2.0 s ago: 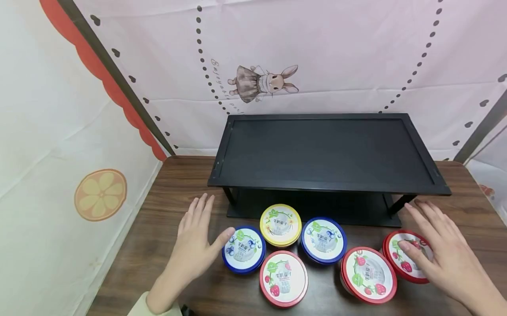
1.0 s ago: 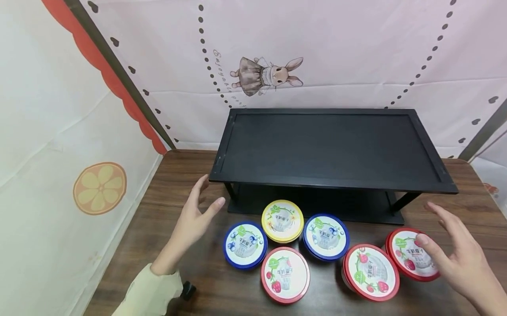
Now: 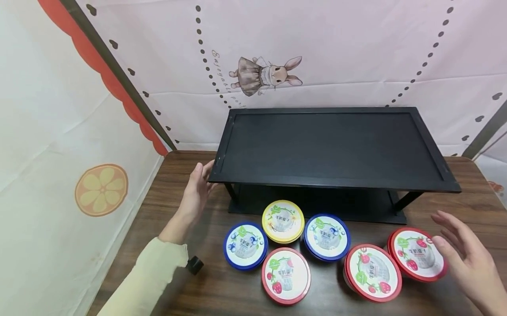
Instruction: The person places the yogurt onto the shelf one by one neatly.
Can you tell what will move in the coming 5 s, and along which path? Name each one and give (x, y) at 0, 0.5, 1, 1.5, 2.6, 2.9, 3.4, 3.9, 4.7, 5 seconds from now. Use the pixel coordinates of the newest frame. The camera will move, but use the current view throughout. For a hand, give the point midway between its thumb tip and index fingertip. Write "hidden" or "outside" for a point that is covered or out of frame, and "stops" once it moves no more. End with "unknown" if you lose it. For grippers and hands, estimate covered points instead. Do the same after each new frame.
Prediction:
red-lidded strawberry yogurt tub: (417, 254) (417, 254) (417, 254) (417, 254) (417, 254) (417, 251) (417, 251) (419, 247) (424, 238) (427, 235)
left hand: (200, 160) (210, 156) (214, 154) (215, 153) (218, 154) (218, 154) (217, 156) stops
right hand: (420, 220) (424, 225) (423, 230) (420, 238) (412, 253) (406, 251) (406, 254) (407, 250) (411, 236) (413, 233)

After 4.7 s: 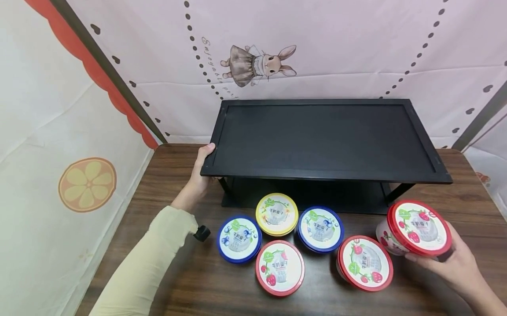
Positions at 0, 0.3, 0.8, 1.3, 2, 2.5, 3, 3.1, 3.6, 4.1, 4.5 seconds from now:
red-lidded strawberry yogurt tub: (415, 231) (419, 227) (416, 225) (406, 220) (388, 209) (372, 200) (366, 200) (364, 201) (357, 198) (343, 196) (331, 192)
right hand: (402, 228) (404, 226) (402, 224) (394, 222) (379, 211) (363, 203) (357, 203) (356, 204) (350, 202) (337, 202) (324, 201)

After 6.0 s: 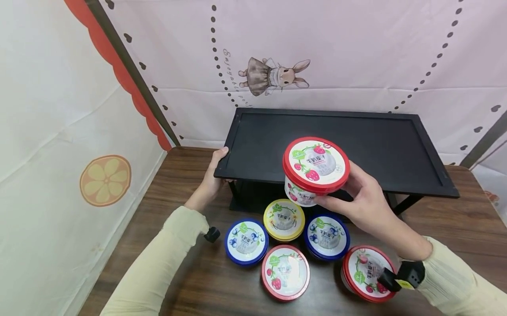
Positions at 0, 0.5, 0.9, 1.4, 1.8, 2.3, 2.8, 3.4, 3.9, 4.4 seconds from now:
red-lidded strawberry yogurt tub: (314, 171) (304, 165) (299, 157) (292, 153) (288, 150) (285, 147) (280, 146) (277, 142) (273, 143) (268, 143)
right hand: (311, 178) (300, 173) (296, 165) (291, 160) (285, 158) (283, 154) (278, 151) (274, 147) (270, 148) (266, 149)

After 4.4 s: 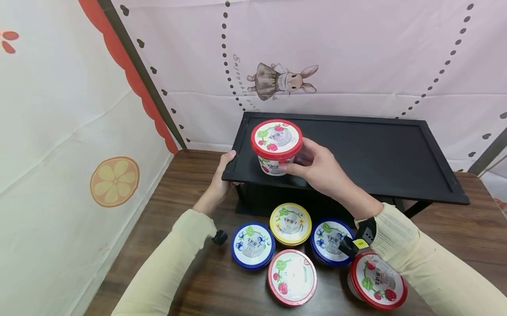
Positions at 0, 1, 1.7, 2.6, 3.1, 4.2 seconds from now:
right hand: (274, 152) (281, 156) (302, 166) (318, 195) (330, 212) (346, 226)

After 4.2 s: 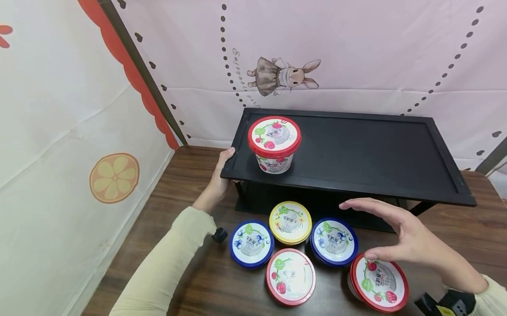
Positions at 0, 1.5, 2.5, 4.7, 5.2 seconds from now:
right hand: (346, 227) (360, 247) (369, 259) (372, 274) (379, 271)

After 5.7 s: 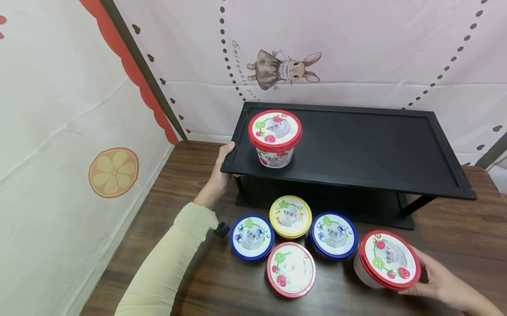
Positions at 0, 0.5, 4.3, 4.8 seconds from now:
red-lidded strawberry yogurt tub: (387, 261) (393, 254) (385, 213) hidden
right hand: (384, 256) (391, 254) (375, 216) unknown

